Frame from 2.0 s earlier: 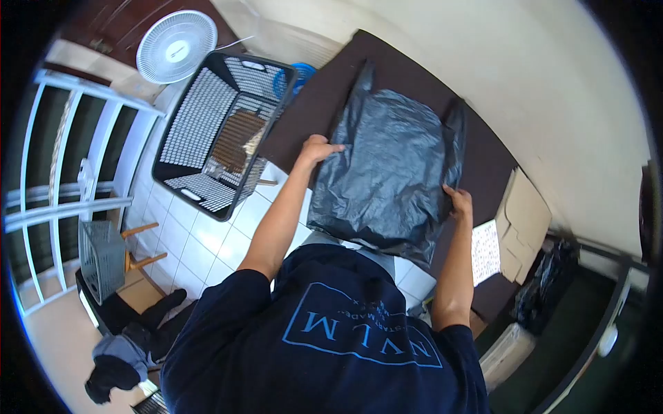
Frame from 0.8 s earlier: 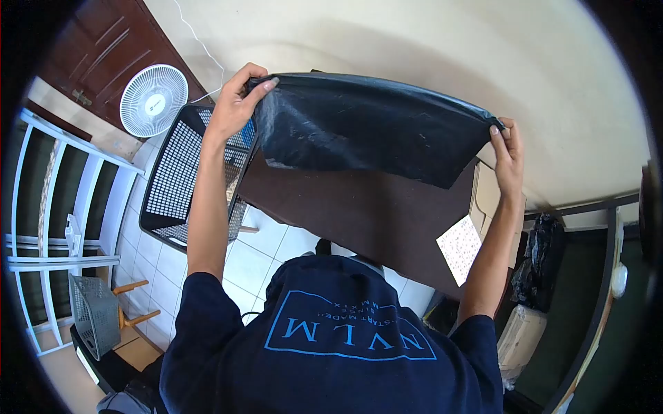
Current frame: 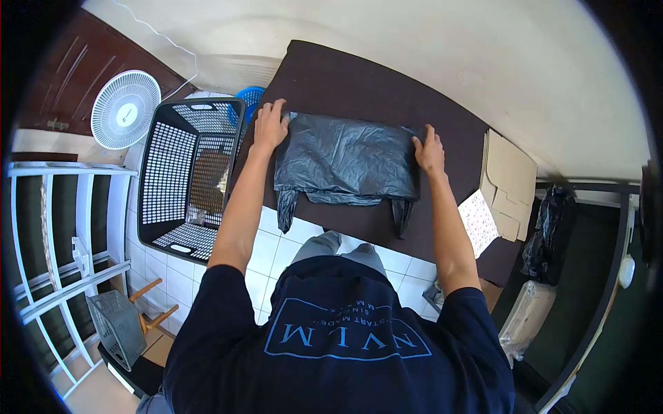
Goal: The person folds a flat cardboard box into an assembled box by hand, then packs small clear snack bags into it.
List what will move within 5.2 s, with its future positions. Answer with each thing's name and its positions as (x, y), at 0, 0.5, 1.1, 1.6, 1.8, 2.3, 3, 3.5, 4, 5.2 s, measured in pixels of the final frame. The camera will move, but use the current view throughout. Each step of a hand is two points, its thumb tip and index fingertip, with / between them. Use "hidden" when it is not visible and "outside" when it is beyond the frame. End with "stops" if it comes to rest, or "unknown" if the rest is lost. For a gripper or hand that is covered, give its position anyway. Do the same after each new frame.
black plastic bag: (348, 160) (348, 165) (349, 164) (349, 163) (348, 163) (349, 163) (436, 192) (505, 234) (561, 255) (559, 233)
left hand: (290, 118)/(285, 104) (346, 137)/(341, 117) (338, 137)/(328, 116) (326, 134)/(316, 113) (299, 142)/(276, 130) (300, 160)/(289, 152) (417, 155)/(415, 129) (522, 207)/(528, 189) (596, 227)/(603, 219) (480, 215)/(480, 212)
right hand: (416, 138)/(428, 128) (363, 141)/(378, 123) (369, 144)/(388, 126) (380, 138)/(398, 120) (412, 147)/(434, 143) (409, 177)/(416, 173) (491, 250)/(504, 240) (539, 294)/(542, 287) (566, 302)/(569, 300) (490, 238)/(497, 234)

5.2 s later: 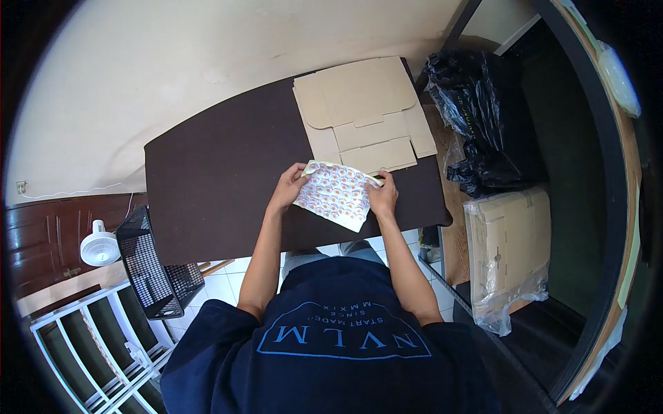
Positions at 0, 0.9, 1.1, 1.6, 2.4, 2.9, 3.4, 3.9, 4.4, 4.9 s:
sticker sheet: (337, 194) (395, 198) (395, 199) (396, 198) (394, 203) (387, 205) stops
flat cardboard box: (363, 114) (366, 113) (367, 110) (317, 95) (217, 206) (217, 212) (215, 219) (222, 210) (204, 200) (215, 202)
left hand: (309, 176)/(311, 171) (315, 117)/(303, 120) (323, 111)/(317, 113) (274, 98)/(274, 87) (182, 221)/(188, 218) (193, 244)/(181, 231) (188, 250)/(181, 238) (198, 250)/(194, 246) (201, 261)/(199, 252) (213, 282)/(216, 277)
right hand: (366, 184)/(380, 172) (416, 185)/(427, 173) (416, 183)/(427, 170) (424, 179)/(430, 171) (372, 177)/(381, 165) (225, 230)/(214, 217) (225, 216)/(220, 204) (247, 199)/(258, 195) (184, 148)/(201, 137) (247, 254)/(246, 238)

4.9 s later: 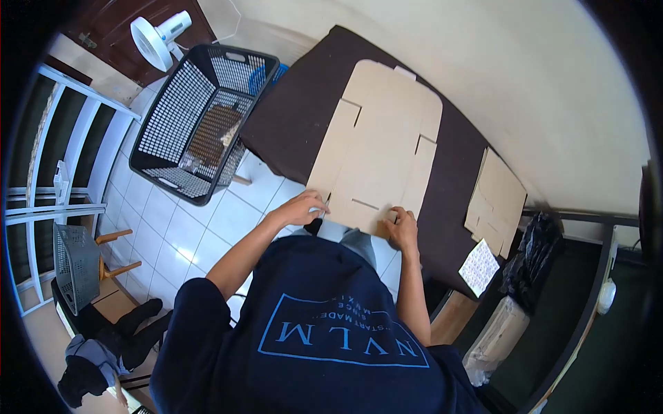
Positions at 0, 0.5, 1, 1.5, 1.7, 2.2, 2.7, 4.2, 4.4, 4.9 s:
flat cardboard box: (381, 150) (380, 156) (388, 157) (392, 159) (391, 153) (390, 153) (392, 155) (384, 149) stops
left hand: (320, 214)/(328, 212) (313, 192)/(306, 182) (343, 203)/(343, 181) (346, 194)/(352, 176) (354, 175)/(357, 154) (365, 159)/(363, 136) (341, 225)/(340, 207) (321, 182)/(305, 168) stops
right hand: (384, 222)/(393, 209) (378, 230)/(391, 216) (372, 232)/(389, 213) (342, 216)/(354, 194) (336, 217)/(350, 195) (337, 225)/(349, 196) (345, 225)/(358, 194) (331, 185)/(349, 180) stops

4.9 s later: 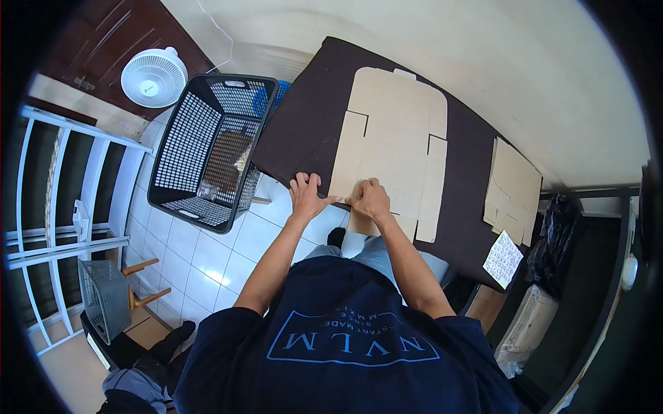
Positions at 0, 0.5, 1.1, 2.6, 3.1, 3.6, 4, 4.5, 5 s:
left hand: (335, 197)/(319, 185) (310, 180)/(310, 175) (373, 127)/(362, 134) (373, 227)/(379, 203) (375, 205)/(372, 195) (368, 189)/(367, 169) (368, 190)/(366, 171) (368, 227)/(368, 220) (396, 197)/(399, 185)
right hand: (349, 199)/(364, 193) (352, 201)/(363, 195) (362, 204)/(360, 197) (397, 216)/(399, 205) (408, 213)/(413, 206) (380, 213)/(400, 195) (377, 212)/(399, 199) (432, 217)/(446, 216) (394, 223)/(406, 212)

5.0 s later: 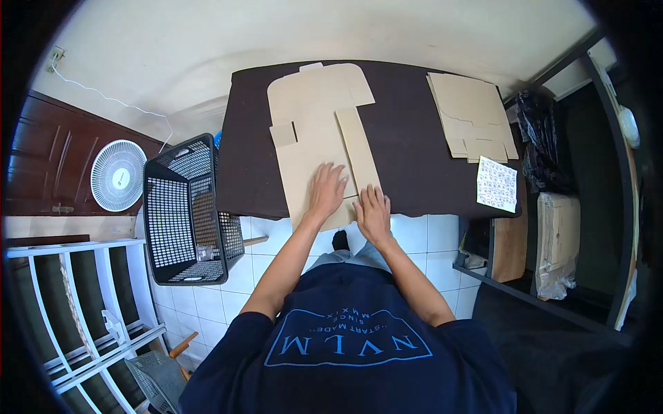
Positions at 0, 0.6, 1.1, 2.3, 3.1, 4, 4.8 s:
flat cardboard box: (321, 140) (322, 133) (322, 135) (311, 148) (311, 147) (310, 142) (308, 140)
left hand: (346, 180)/(344, 168) (355, 177)/(353, 160) (356, 176)/(353, 158) (258, 181)/(249, 170) (342, 217)/(338, 195) (344, 221)/(345, 208) (349, 167)/(342, 147)
right hand: (356, 205)/(364, 189) (344, 152)/(359, 135) (347, 171)/(361, 150) (370, 223)/(361, 202) (343, 197)/(363, 174) (371, 166)/(380, 150) (358, 165)/(356, 154)

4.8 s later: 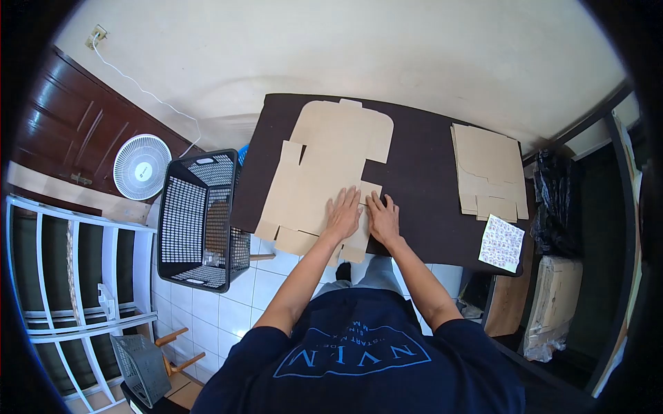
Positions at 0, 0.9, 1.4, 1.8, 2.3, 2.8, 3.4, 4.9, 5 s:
flat cardboard box: (326, 178) (333, 170) (333, 166) (353, 165) (365, 170) stops
left hand: (360, 211)/(356, 191) (373, 209)/(358, 189) (380, 206)/(364, 187) (369, 226)/(366, 204) (415, 202)/(409, 187) (408, 208)/(396, 187) (405, 212)/(397, 188) (423, 201)/(415, 193) (417, 188)/(411, 185)
right hand: (369, 210)/(369, 199) (386, 207)/(389, 186) (381, 126)/(392, 114) (416, 151)/(416, 146) (423, 170)/(422, 162) (407, 205)/(407, 182) (404, 205)/(403, 191) (428, 177)/(434, 176) (429, 164)/(432, 167)

